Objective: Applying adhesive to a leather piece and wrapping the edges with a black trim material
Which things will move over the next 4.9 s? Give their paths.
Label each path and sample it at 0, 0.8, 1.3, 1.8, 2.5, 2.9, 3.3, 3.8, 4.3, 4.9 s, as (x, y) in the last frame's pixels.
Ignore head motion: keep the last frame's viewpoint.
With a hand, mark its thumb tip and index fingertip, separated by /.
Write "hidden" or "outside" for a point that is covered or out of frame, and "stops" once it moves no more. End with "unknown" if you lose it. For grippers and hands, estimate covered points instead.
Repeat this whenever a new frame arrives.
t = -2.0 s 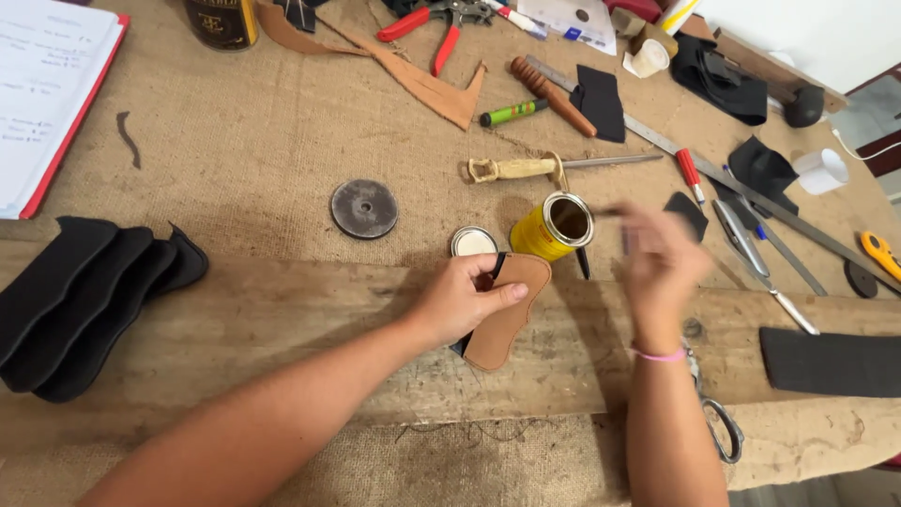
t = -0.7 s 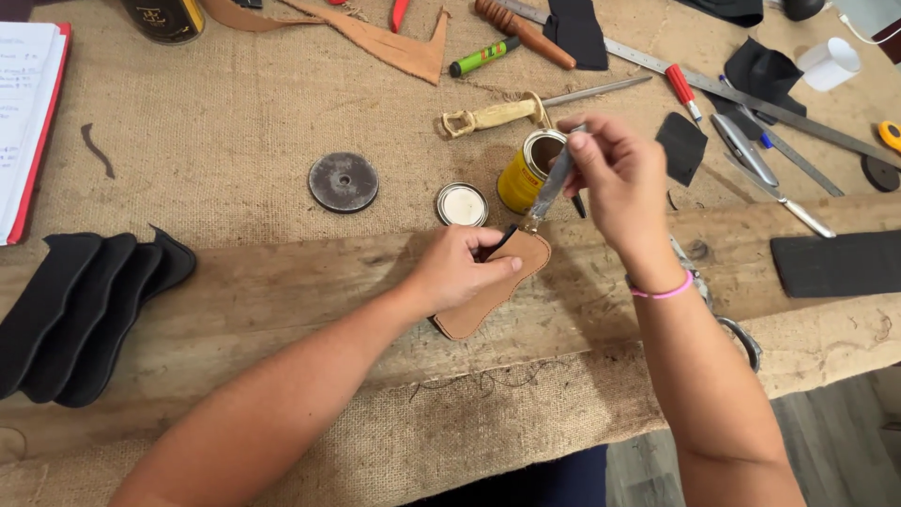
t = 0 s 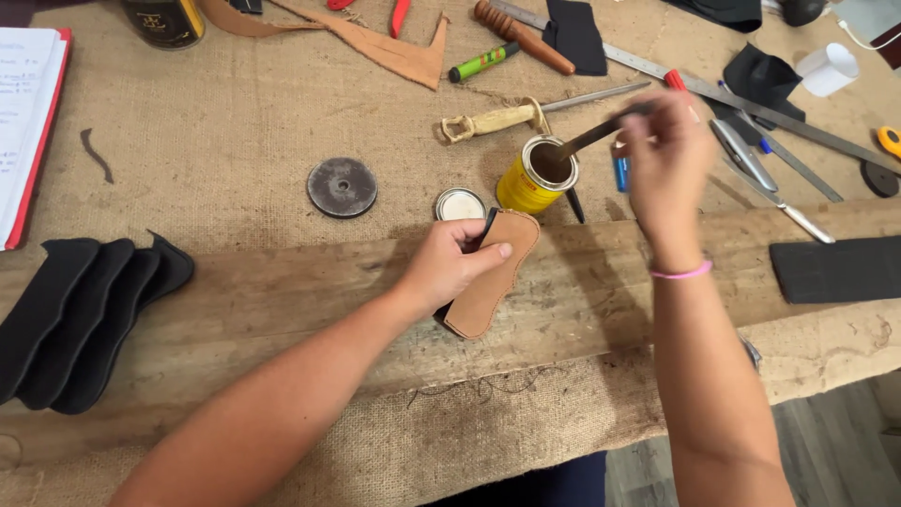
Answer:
tan leather piece with black backing: (493, 275) (492, 273) (495, 270) (491, 281) (492, 281) (496, 277) (506, 278) (510, 268) (509, 261) (510, 270)
flat metal glue spatula: (597, 132) (616, 147) (760, 73) (613, 185) (578, 190) (597, 201) (593, 209) (583, 225) (577, 242) (626, 251)
left hand: (511, 252)/(516, 240) (513, 250)/(517, 237) (512, 247)/(516, 235) (517, 258)/(480, 271) (503, 263)/(512, 252) (510, 258)/(515, 241) (522, 258)/(521, 235) (518, 248)/(514, 223) stops
right hand: (630, 122)/(629, 110) (615, 148)/(616, 145) (823, 107)/(818, 103) (647, 150)/(639, 130) (603, 152)/(593, 132) (624, 167)/(615, 149) (628, 187)/(621, 176) (624, 211)/(617, 205) (614, 231)/(609, 225) (673, 242)/(653, 232)

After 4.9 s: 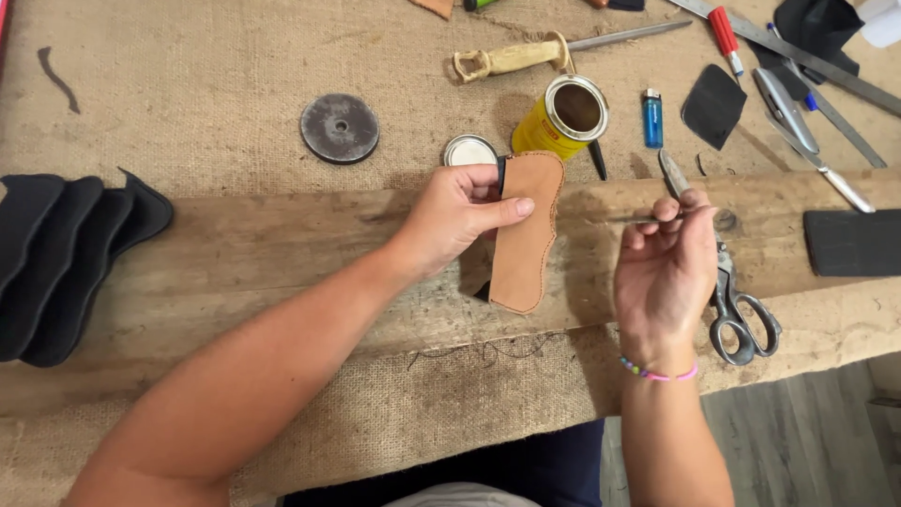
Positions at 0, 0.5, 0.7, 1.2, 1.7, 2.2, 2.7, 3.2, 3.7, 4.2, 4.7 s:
tan leather piece with black backing: (525, 234) (530, 248) (528, 250) (517, 267) (512, 276) (513, 276) (516, 268) (526, 237) stops
flat metal glue spatula: (656, 217) (597, 225) (613, 230) (630, 201) (612, 189) (606, 180) (622, 194) (620, 198) (587, 227) (595, 218) (603, 238)
left hand: (536, 204)/(534, 180) (542, 223)/(544, 196) (541, 228)/(543, 201) (536, 251)/(544, 223) (537, 261)/(487, 253) (538, 260)/(491, 255) (532, 252)/(514, 247) (543, 218)/(541, 191) stops
right hand: (713, 209)/(691, 197) (634, 207)/(633, 197) (654, 208)/(654, 200) (676, 178)/(669, 166) (634, 145)/(618, 130) (631, 131)/(613, 119) (658, 159)/(643, 140) (653, 184)/(643, 171) (621, 211)/(613, 204) (633, 203)/(626, 194) (646, 222)/(638, 213)

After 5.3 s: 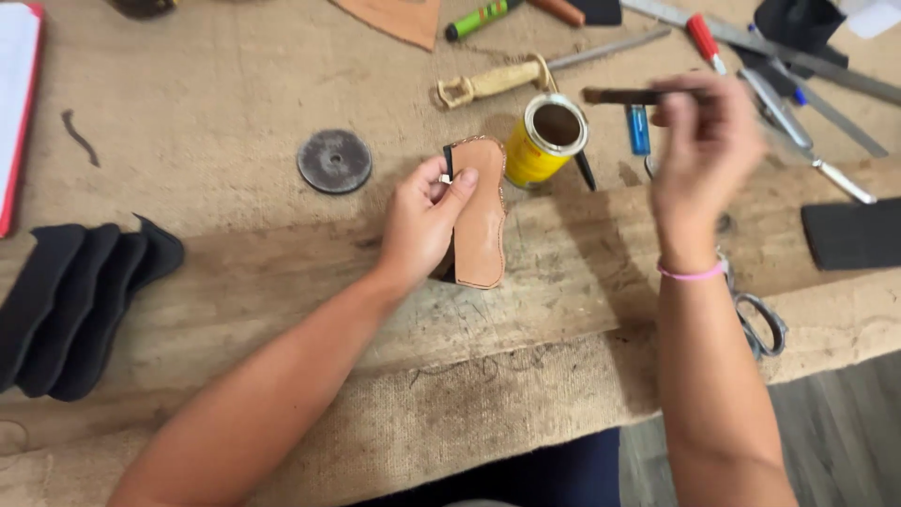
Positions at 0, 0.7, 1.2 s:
tan leather piece with black backing: (479, 213) (488, 201) (487, 190)
flat metal glue spatula: (636, 96) (580, 120) (598, 136)
left hand: (472, 175)/(474, 173) (495, 211)/(482, 193) (492, 202)/(477, 172)
right hand: (680, 93)/(669, 86) (582, 115)/(566, 116) (642, 121)/(635, 109)

